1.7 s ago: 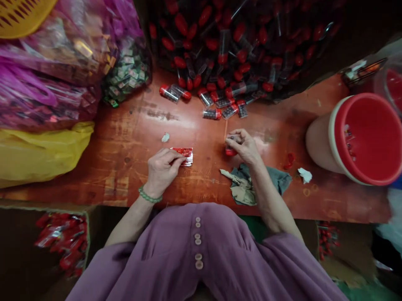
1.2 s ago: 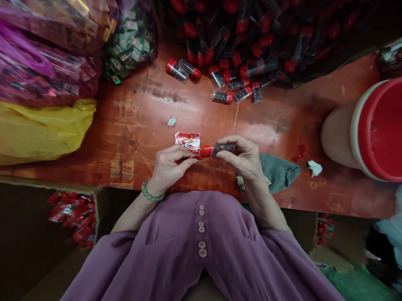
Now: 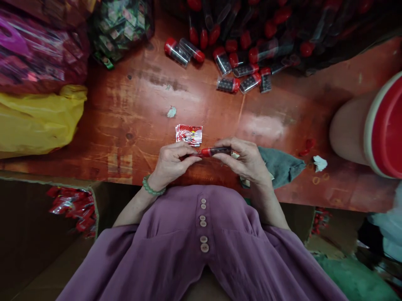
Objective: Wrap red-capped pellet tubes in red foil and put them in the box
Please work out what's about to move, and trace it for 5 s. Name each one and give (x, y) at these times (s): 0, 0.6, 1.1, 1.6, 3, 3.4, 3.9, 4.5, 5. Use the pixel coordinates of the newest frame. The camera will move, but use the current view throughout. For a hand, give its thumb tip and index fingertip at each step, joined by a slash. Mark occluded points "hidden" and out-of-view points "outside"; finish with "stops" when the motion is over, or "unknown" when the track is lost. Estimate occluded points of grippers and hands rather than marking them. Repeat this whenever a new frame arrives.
red foil wrapper: (193, 154) (194, 158) (192, 150) (193, 146) (204, 139) (204, 140) (210, 133) (204, 134) (209, 138)
left hand: (200, 157)/(199, 155) (204, 161)/(204, 158) (203, 150)/(201, 141) (205, 150)/(202, 151) (221, 141)/(217, 148) (226, 147)/(221, 148) (230, 142)/(222, 142) (216, 144)/(213, 142) (220, 150)/(223, 144)
right hand: (214, 155)/(212, 150) (207, 159)/(204, 156) (206, 157)/(202, 147) (208, 151)/(204, 141) (222, 146)/(217, 140) (220, 152)/(219, 137) (223, 154)/(223, 147) (215, 155)/(217, 148) (211, 161)/(218, 156)

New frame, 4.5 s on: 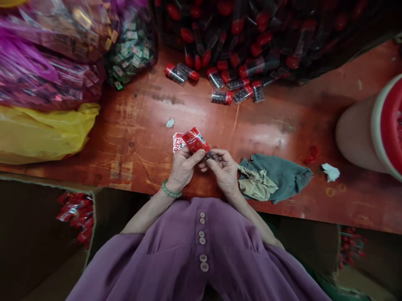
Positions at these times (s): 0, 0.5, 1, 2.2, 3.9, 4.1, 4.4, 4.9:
left hand: (206, 148)/(206, 147) (211, 155)/(216, 150) (212, 153)/(215, 150) (209, 150)/(210, 149) unknown
right hand: (207, 160)/(210, 154) (204, 166)/(211, 162) (205, 164)/(209, 159) (208, 157)/(210, 148) (196, 158)/(193, 147) (195, 154)/(188, 147) (195, 153)/(188, 151) (234, 117)/(234, 115)

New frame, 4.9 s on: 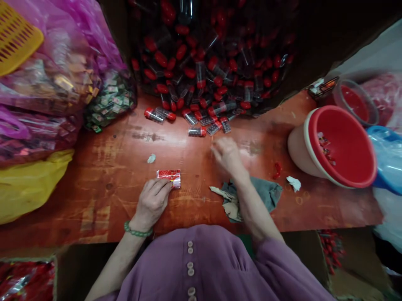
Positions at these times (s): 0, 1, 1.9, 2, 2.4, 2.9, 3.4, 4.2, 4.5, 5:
red-capped pellet tube: (225, 125) (200, 175) (194, 199) (193, 198) (191, 200) (181, 193) (174, 190) (174, 185) stops
red foil wrapper: (168, 177) (169, 178) (180, 200) (180, 200) (183, 199) (167, 184) (155, 179) (160, 172) (161, 171) (158, 172)
left hand: (169, 187)/(173, 186) (171, 182)/(170, 184) (177, 202)/(181, 202) (178, 203)/(182, 201) (180, 203)/(186, 199) (164, 202)/(162, 181) (167, 187)/(168, 183) (168, 179)/(173, 178) (170, 179)/(176, 179) (164, 177)/(169, 176)
right hand: (210, 148)/(209, 146) (202, 179)/(196, 165) (194, 197)/(184, 193) (193, 196)/(183, 193) (189, 197)/(181, 193) (185, 197)/(177, 182) (176, 198)/(175, 188) (174, 192)/(177, 184) (175, 191)/(178, 183) (173, 190)/(174, 182)

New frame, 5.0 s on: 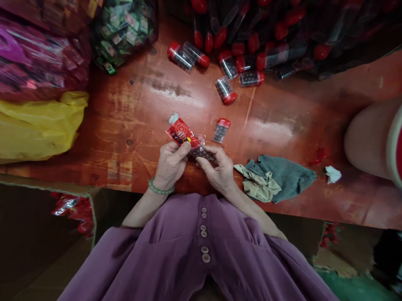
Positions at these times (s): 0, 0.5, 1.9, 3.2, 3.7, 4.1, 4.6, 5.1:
red-capped pellet tube: (200, 150) (200, 151) (208, 159) (187, 167) hidden hidden hidden hidden
red foil wrapper: (183, 135) (182, 137) (192, 146) (186, 167) hidden hidden hidden hidden
red-capped pellet tube: (221, 130) (221, 130) (221, 130) (221, 130) (221, 130) (221, 130) (221, 128) (223, 152)
left hand: (192, 142)/(195, 142) (196, 144)/(200, 140) (204, 154)/(202, 150) (196, 176)/(198, 174) (112, 189)/(89, 175) (190, 156)/(201, 145) (193, 155)/(197, 151) (192, 151)/(194, 150)
right hand: (197, 158)/(199, 149) (197, 159)/(198, 150) (202, 166)/(207, 147) (196, 182)/(203, 171) (201, 154)/(195, 148) (206, 154)/(198, 151) (214, 130)/(222, 115) (227, 149)/(221, 142)

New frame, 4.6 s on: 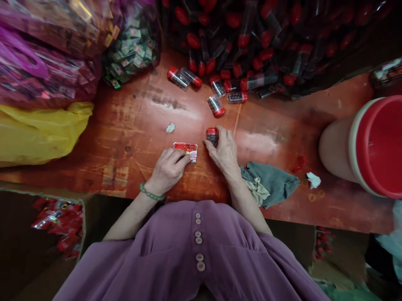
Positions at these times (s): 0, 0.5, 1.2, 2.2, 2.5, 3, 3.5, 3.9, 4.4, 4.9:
red-capped pellet tube: (212, 137) (215, 158) (215, 158) (207, 174) (207, 178) (205, 183) (202, 170) (199, 169) (199, 167) (196, 161)
red foil wrapper: (185, 150) (185, 150) (185, 151) (193, 173) (193, 176) (192, 182) (186, 166) (182, 163) (181, 158) (182, 153)
left hand: (188, 161)/(191, 158) (186, 157)/(188, 157) (189, 156)/(188, 158) (198, 176)/(197, 177) (198, 179)/(198, 180) (198, 182)/(199, 183) (189, 173)/(190, 172) (194, 169)/(193, 169) (193, 166)/(193, 168) (195, 164)/(195, 166)
right hand: (206, 139)/(214, 126) (218, 155)/(213, 149) (218, 159)/(213, 151) (210, 180)/(200, 172) (206, 183)/(197, 176) (202, 187)/(190, 179) (202, 171)/(196, 162) (198, 170)/(192, 160) (196, 170)/(192, 160) (197, 167)/(194, 156)

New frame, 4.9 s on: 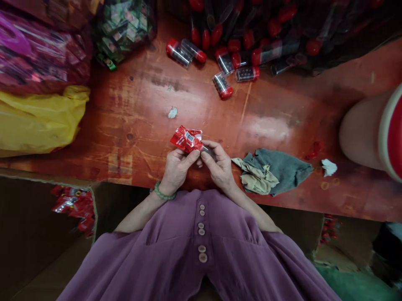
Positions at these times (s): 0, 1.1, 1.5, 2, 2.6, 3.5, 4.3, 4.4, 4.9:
red-capped pellet tube: (201, 147) (197, 152) (198, 147) (198, 145) (197, 140) (195, 144) (184, 162) (166, 168) hidden
red foil wrapper: (186, 140) (177, 139) (181, 131) (182, 128) (186, 126) (194, 139) (185, 163) (166, 169) hidden
left hand: (200, 150)/(200, 153) (194, 146)/(197, 140) (198, 141)/(201, 138) (193, 142)/(192, 139) (196, 137)/(199, 130) (204, 151)/(206, 149) (193, 174)/(198, 167) (173, 179)/(178, 170) (83, 192)/(56, 182)
right hand: (202, 153)/(199, 142) (196, 158)/(195, 151) (198, 153)/(196, 147) (198, 152)/(196, 145) (194, 150)/(193, 143) (200, 159)/(205, 147) (188, 184)/(190, 172) (186, 183)/(190, 171) (195, 147)/(191, 141)

